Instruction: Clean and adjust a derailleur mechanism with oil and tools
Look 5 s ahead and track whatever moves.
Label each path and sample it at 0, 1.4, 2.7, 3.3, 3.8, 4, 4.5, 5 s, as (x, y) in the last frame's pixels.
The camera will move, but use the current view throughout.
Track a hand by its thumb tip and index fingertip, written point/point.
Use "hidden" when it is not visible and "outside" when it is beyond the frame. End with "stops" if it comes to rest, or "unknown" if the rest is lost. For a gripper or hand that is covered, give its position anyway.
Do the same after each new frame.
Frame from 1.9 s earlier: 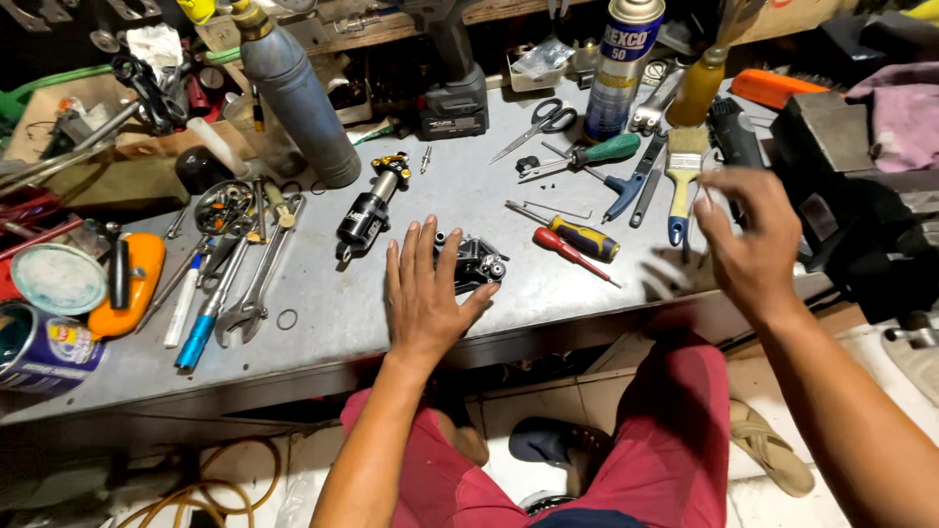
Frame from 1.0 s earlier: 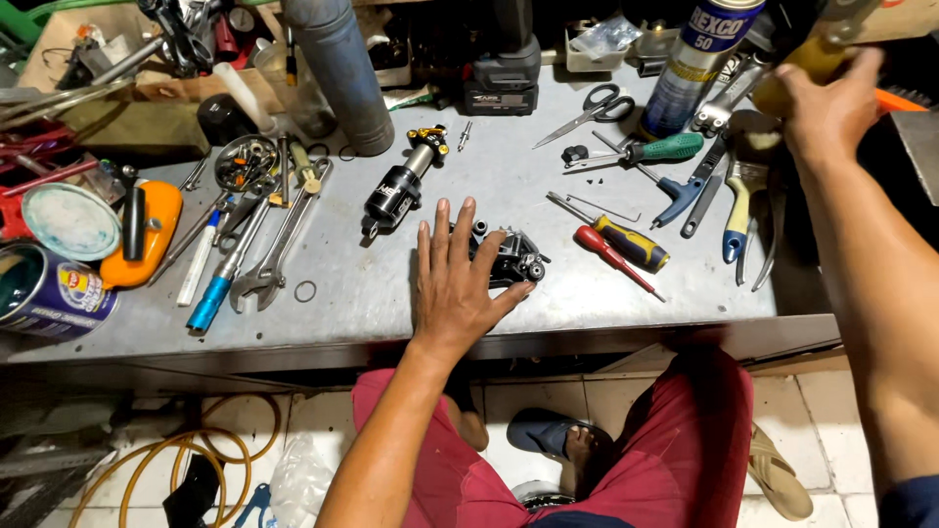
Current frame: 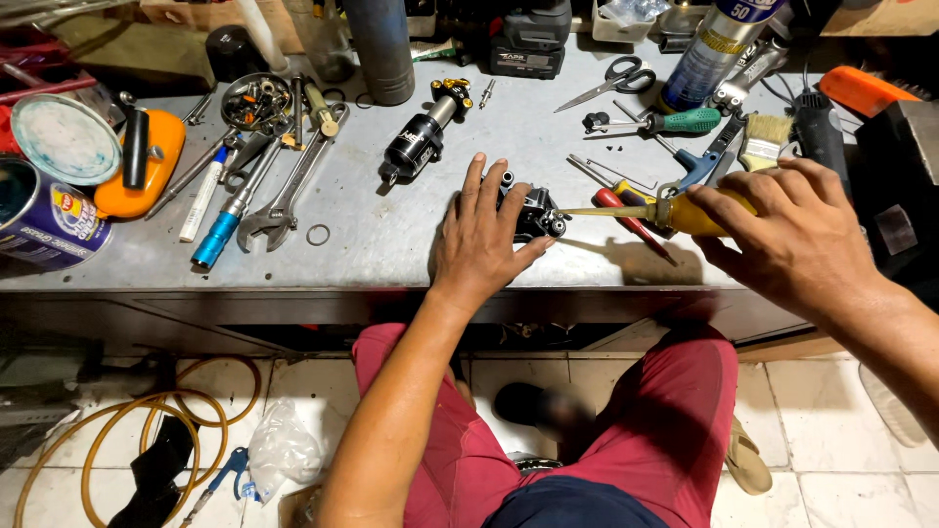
yellow oil squeeze bottle: (704, 213) (701, 203) (698, 204) (776, 177) (806, 126) (833, 101) (811, 79) (787, 85)
right hand: (703, 224)/(698, 189) (710, 217)/(690, 181) (707, 219)/(687, 182) (757, 196)/(791, 157) (788, 131)/(832, 107) (809, 110)/(854, 82) (800, 72)/(846, 61) (771, 73)/(824, 71)

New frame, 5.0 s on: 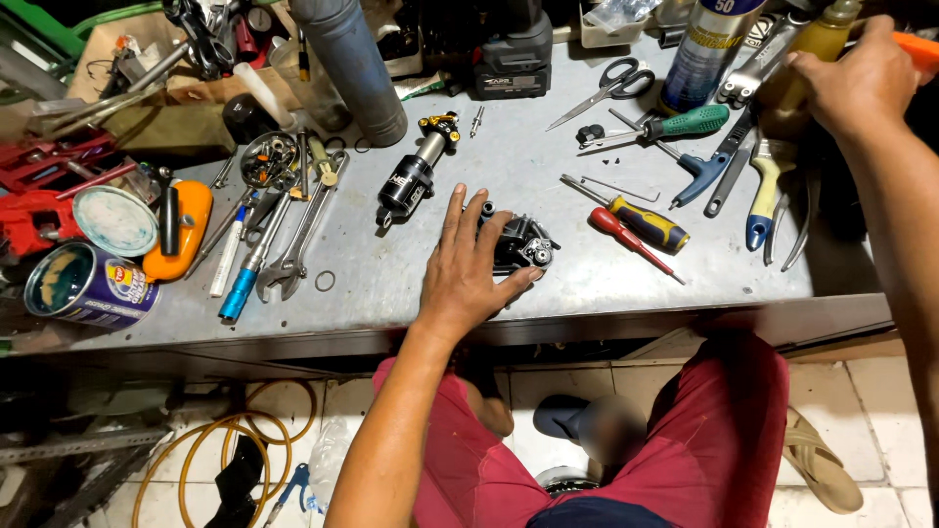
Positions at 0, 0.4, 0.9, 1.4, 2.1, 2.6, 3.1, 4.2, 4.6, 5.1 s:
yellow oil squeeze bottle: (804, 66) (807, 56) (811, 44) (799, 74) stops
right hand: (789, 51)/(854, 40) (784, 49)/(848, 27) (785, 50)/(843, 37) (829, 46)/outside (554, 256)/(566, 255) (557, 263)/(567, 261) (559, 258)/(569, 258) (555, 266)/(565, 264) (556, 263)/(565, 262) (558, 252)/(564, 249)

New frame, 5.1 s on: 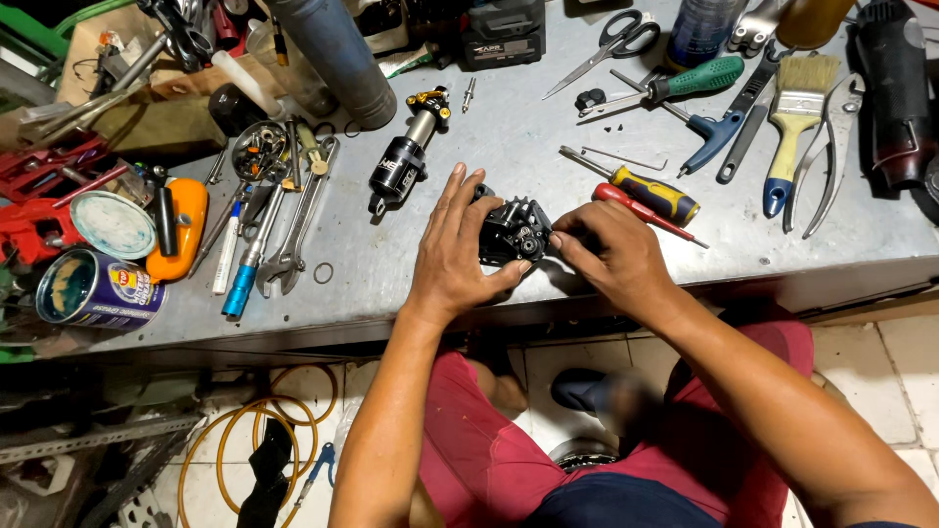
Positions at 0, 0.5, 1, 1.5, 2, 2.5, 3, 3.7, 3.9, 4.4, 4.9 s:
right hand: (553, 235)/(560, 231) (549, 245)/(558, 244) (550, 242)/(559, 239) (554, 238)/(562, 236) (551, 250)/(561, 247) (557, 238)/(568, 237) (552, 247)/(565, 248) (551, 249)/(564, 249) (552, 248)/(565, 247) (553, 241)/(562, 238) (539, 255)/(548, 242)

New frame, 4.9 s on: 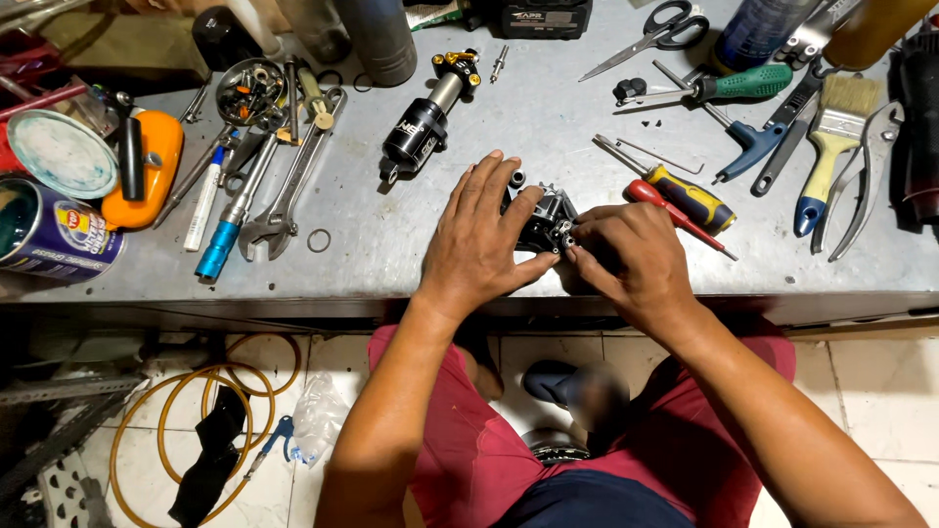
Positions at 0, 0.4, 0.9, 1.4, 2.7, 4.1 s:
black rear derailleur: (541, 221) (540, 217) (540, 216) (548, 226) (546, 226) (550, 198)
left hand: (562, 249)/(538, 189) (559, 244)/(534, 184) (549, 232)/(512, 201) (567, 254)/(524, 233) (544, 236)/(531, 180) (567, 217)/(537, 165)
right hand: (569, 248)/(579, 236) (565, 239)/(579, 213) (576, 230)/(582, 193) (574, 237)/(578, 199) (736, 387)/(764, 352) (667, 224)/(677, 195)

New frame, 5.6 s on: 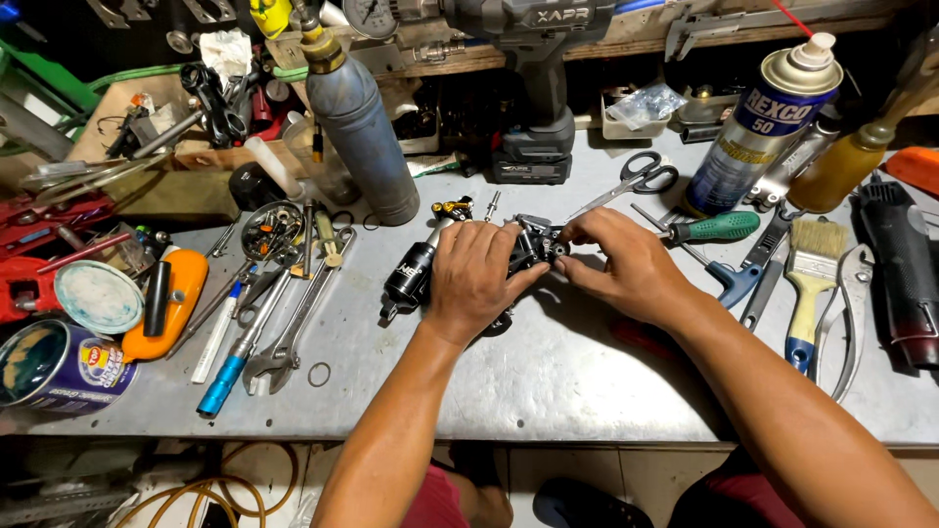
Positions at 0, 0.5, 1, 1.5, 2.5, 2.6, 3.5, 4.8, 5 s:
left hand: (551, 266)/(516, 229) (550, 265)/(513, 229) (553, 264)/(517, 232) (551, 266)/(510, 234) (553, 267)/(541, 243) (556, 266)/(547, 249) (552, 262)/(557, 256) (557, 273)/(512, 244) (555, 272)/(512, 244)
right hand: (562, 259)/(567, 239) (562, 260)/(568, 240) (557, 248)/(566, 225) (569, 243)/(566, 226) (563, 248)/(561, 231) (564, 242)/(563, 234) (563, 247)/(564, 232) (577, 230)/(569, 225) (576, 231)/(569, 226)

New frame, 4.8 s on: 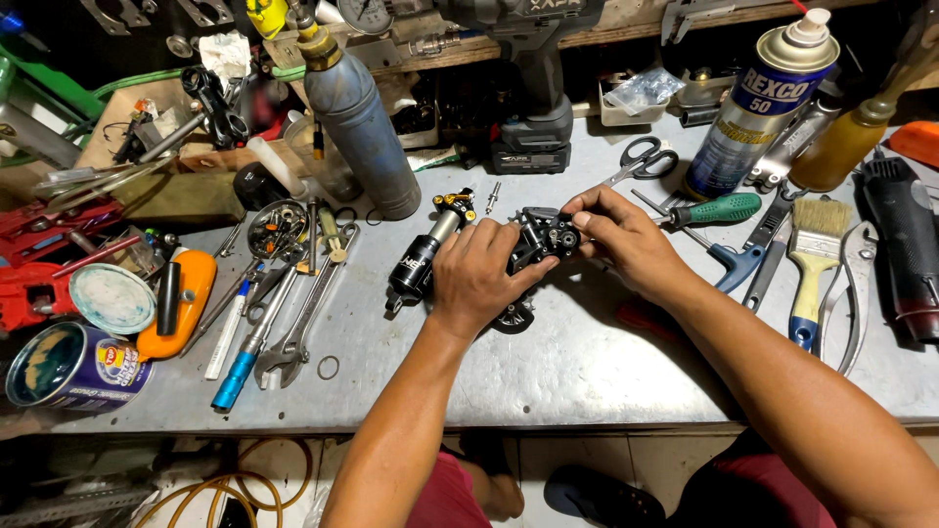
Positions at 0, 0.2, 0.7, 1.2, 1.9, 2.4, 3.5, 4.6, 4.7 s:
black rear derailleur: (537, 246) (536, 246) (515, 259) (515, 258) (530, 278) (546, 309) (568, 303) stops
blue T-handle hex key: (737, 263) (737, 263) (737, 263) (737, 263) (737, 263) (734, 266) (768, 253) (660, 310) (655, 324)
left hand: (558, 261)/(513, 234) (556, 261)/(513, 234) (510, 220)/(533, 251) (509, 222)/(543, 257) (540, 255)/(533, 262) (568, 293)/(542, 278) (590, 315)/(553, 282) (587, 333)/(552, 285) (589, 334)/(551, 287)
right hand: (578, 218)/(569, 214) (576, 219)/(570, 214) (580, 216)/(576, 205) (570, 225)/(573, 216) (654, 162)/(638, 175) (768, 296)/(720, 275) (767, 270)/(757, 232) (665, 296)/(637, 272) (657, 315)/(629, 279)

